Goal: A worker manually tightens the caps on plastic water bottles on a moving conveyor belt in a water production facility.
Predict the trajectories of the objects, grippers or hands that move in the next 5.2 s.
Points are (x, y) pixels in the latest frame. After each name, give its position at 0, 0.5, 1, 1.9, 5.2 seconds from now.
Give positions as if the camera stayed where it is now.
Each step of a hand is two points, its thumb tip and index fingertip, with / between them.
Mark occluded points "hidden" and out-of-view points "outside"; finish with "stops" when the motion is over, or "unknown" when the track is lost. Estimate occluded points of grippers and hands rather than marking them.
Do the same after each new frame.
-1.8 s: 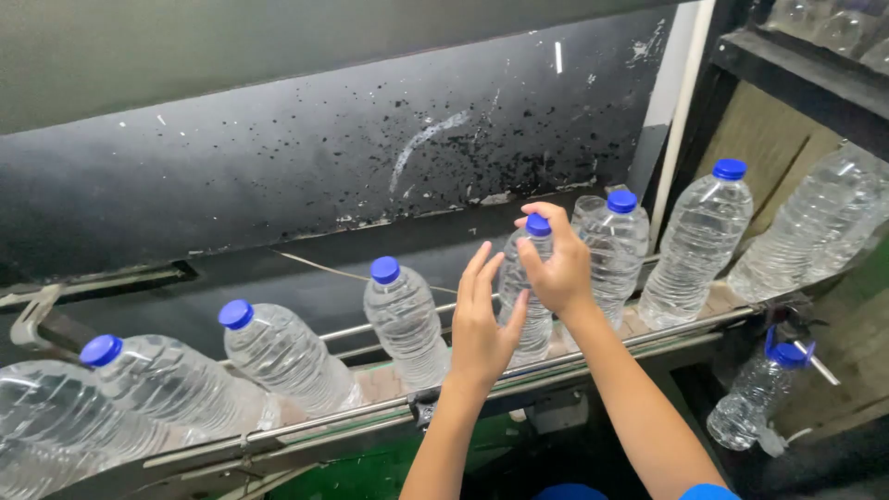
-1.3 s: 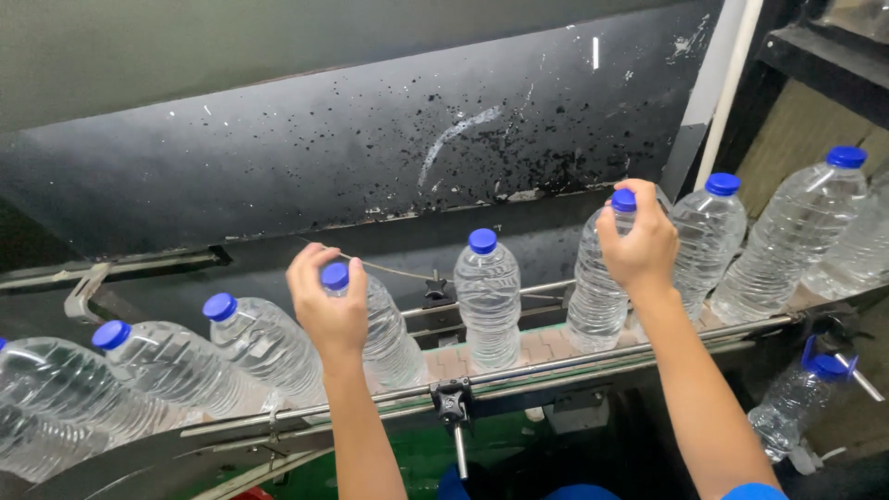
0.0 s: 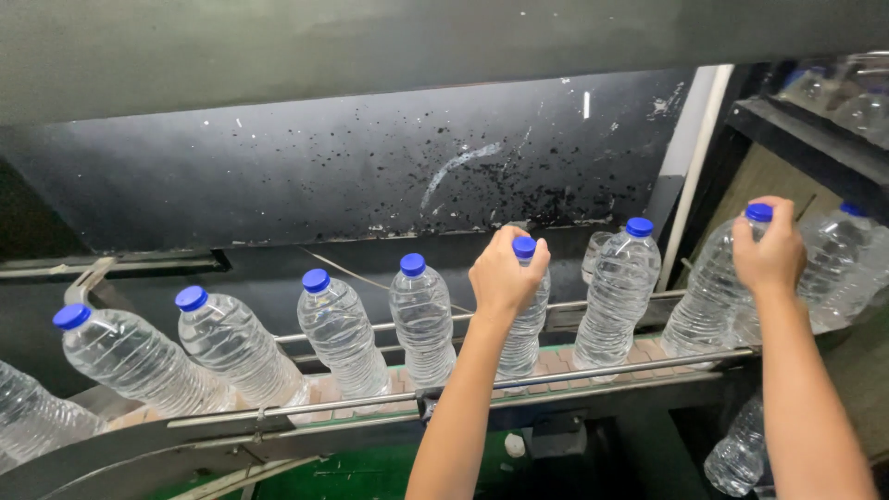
clear water bottle with blue cap: (715, 289) (815, 274) (815, 274) hidden hidden
clear water bottle with blue cap: (520, 314) (574, 306) (574, 306) (574, 306) hidden
clear water bottle with blue cap: (243, 351) (243, 351) (361, 339) (461, 319) hidden
clear water bottle with blue cap: (424, 322) (424, 322) (531, 304) (631, 296) hidden
left hand: (541, 243)/(528, 247) (330, 292)/(328, 276) (370, 277)/(345, 273) (475, 257)/(466, 266) unknown
right hand: (744, 218)/(758, 204) (744, 273)/(755, 251) (499, 300)/(552, 235) (606, 283)/(671, 244) (630, 274)/(603, 256)

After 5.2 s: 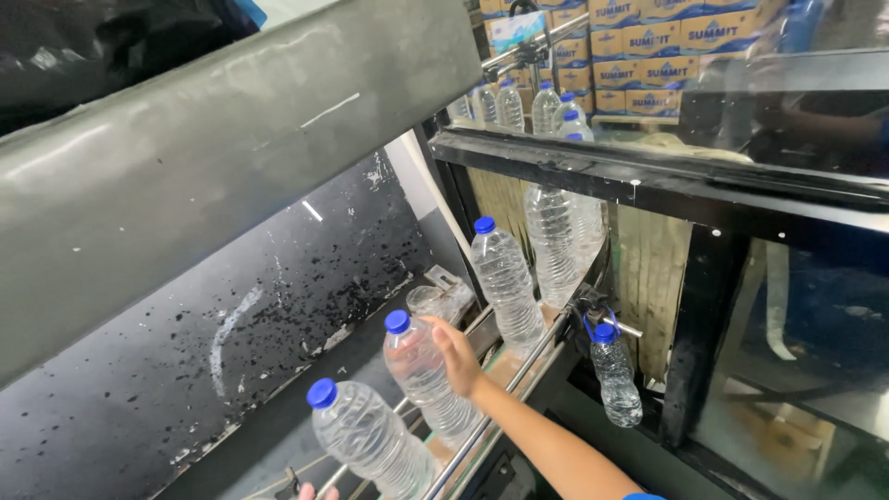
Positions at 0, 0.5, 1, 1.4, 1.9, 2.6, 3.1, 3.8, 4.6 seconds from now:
right hand: (436, 327)/(410, 323) (475, 290)/(465, 281) (403, 438)/(410, 386) (372, 392)/(398, 328) (415, 362)/(439, 311) (336, 422)/(329, 382) (386, 365)/(380, 331) (445, 305)/(443, 275) (482, 402)/(476, 400)

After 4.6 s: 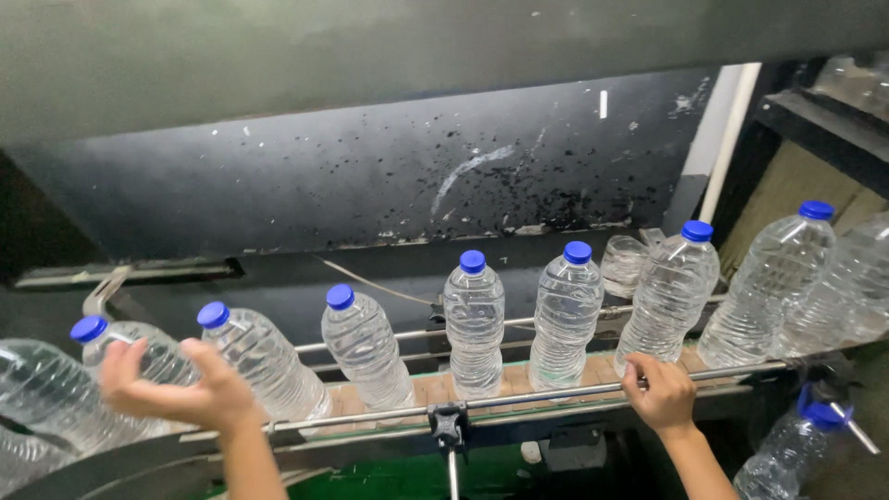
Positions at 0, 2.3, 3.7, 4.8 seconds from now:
clear water bottle with blue cap: hidden (445, 358) (598, 323) (598, 323)
left hand: (175, 343)/(140, 344) (438, 335)/(401, 303) (519, 313)/(471, 254) (542, 333)/(521, 295)
right hand: (634, 364)/(628, 359) (372, 313)/(397, 296) (510, 248)/(528, 225) (581, 246)/(607, 235)

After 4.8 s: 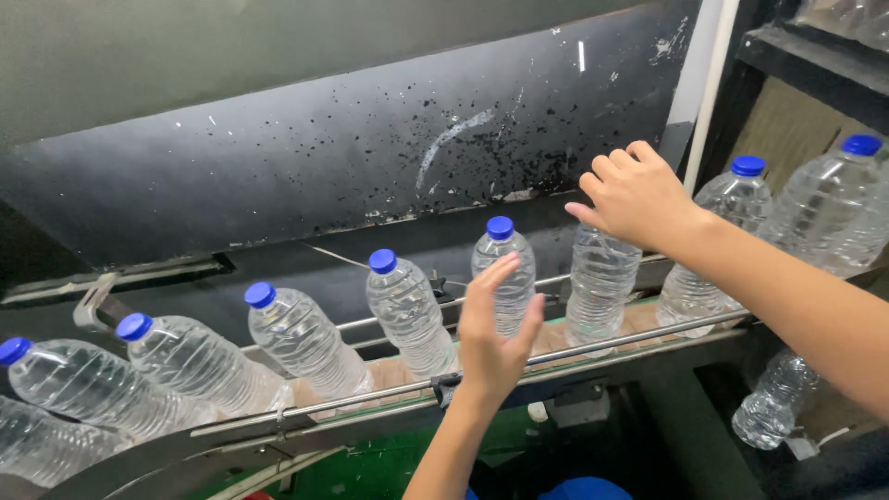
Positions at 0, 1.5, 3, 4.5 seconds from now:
clear water bottle with blue cap: (206, 369) (385, 322) (555, 276) (555, 276)
clear water bottle with blue cap: hidden (173, 373) (353, 338) (520, 290)
left hand: (539, 296)/(515, 259) (376, 269)/(378, 265) (326, 275)/(321, 285) (305, 308)/(275, 302)
right hand: (571, 204)/(597, 190) (538, 350)/(550, 357) (453, 284)/(453, 266) (616, 195)/(612, 185)

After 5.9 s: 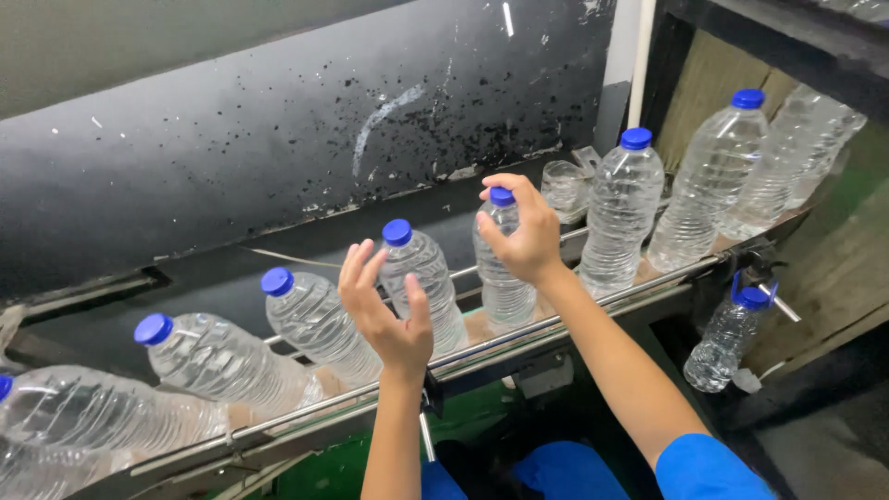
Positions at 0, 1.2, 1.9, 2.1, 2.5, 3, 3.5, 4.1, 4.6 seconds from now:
clear water bottle with blue cap: hidden hidden hidden hidden outside outside outside outside (370, 313)
left hand: (409, 272)/(387, 252) (408, 309)/(377, 294) (420, 309)/(395, 293) (420, 309)/(395, 294) (416, 310)/(394, 296) (415, 307)/(394, 294) (417, 308)/(396, 294) (307, 291)/(233, 301) (384, 274)/(346, 250)
right hand: (478, 212)/(486, 185) (589, 233)/(588, 217) (543, 306)/(555, 317) (544, 304)/(554, 316) (543, 304)/(555, 317) (545, 303)/(558, 318) (544, 303)/(557, 319) (538, 260)/(536, 258) (525, 209)/(536, 169)

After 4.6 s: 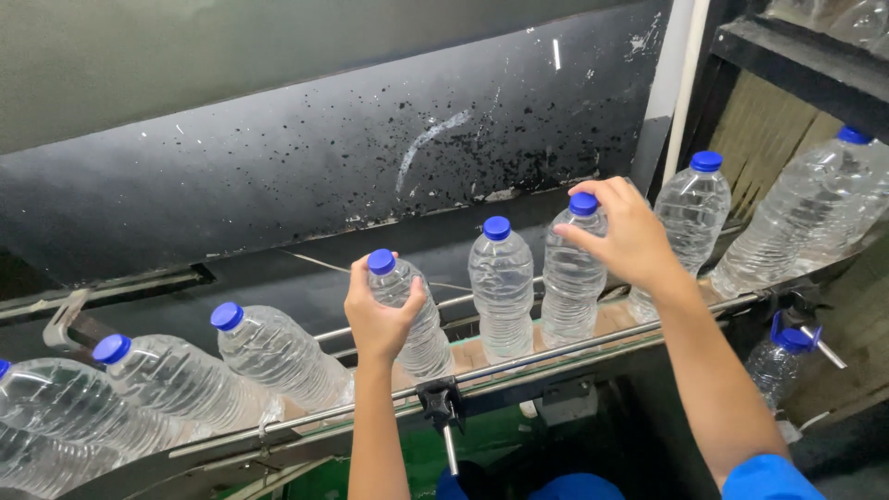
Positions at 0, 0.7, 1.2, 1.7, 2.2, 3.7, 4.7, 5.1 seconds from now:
clear water bottle with blue cap: (408, 317) (486, 294) (486, 294) (486, 294) (486, 294) hidden hidden hidden
clear water bottle with blue cap: (69, 417) (69, 417) (69, 417) (299, 365) (746, 223) stops
clear water bottle with blue cap: hidden hidden hidden hidden hidden (86, 416) (355, 341) (398, 329)
left hand: (421, 282)/(387, 257) (381, 297)/(363, 280) (206, 307)/(135, 315) (282, 304)/(250, 295) (258, 316)/(189, 334) (442, 289)/(385, 262) (360, 296)/(307, 282) (407, 282)/(363, 268)
right hand: (561, 229)/(574, 193) (606, 212)/(623, 166) (455, 293)/(444, 269) (454, 258)/(461, 229) (527, 233)/(533, 207) (525, 354)/(534, 360) stops

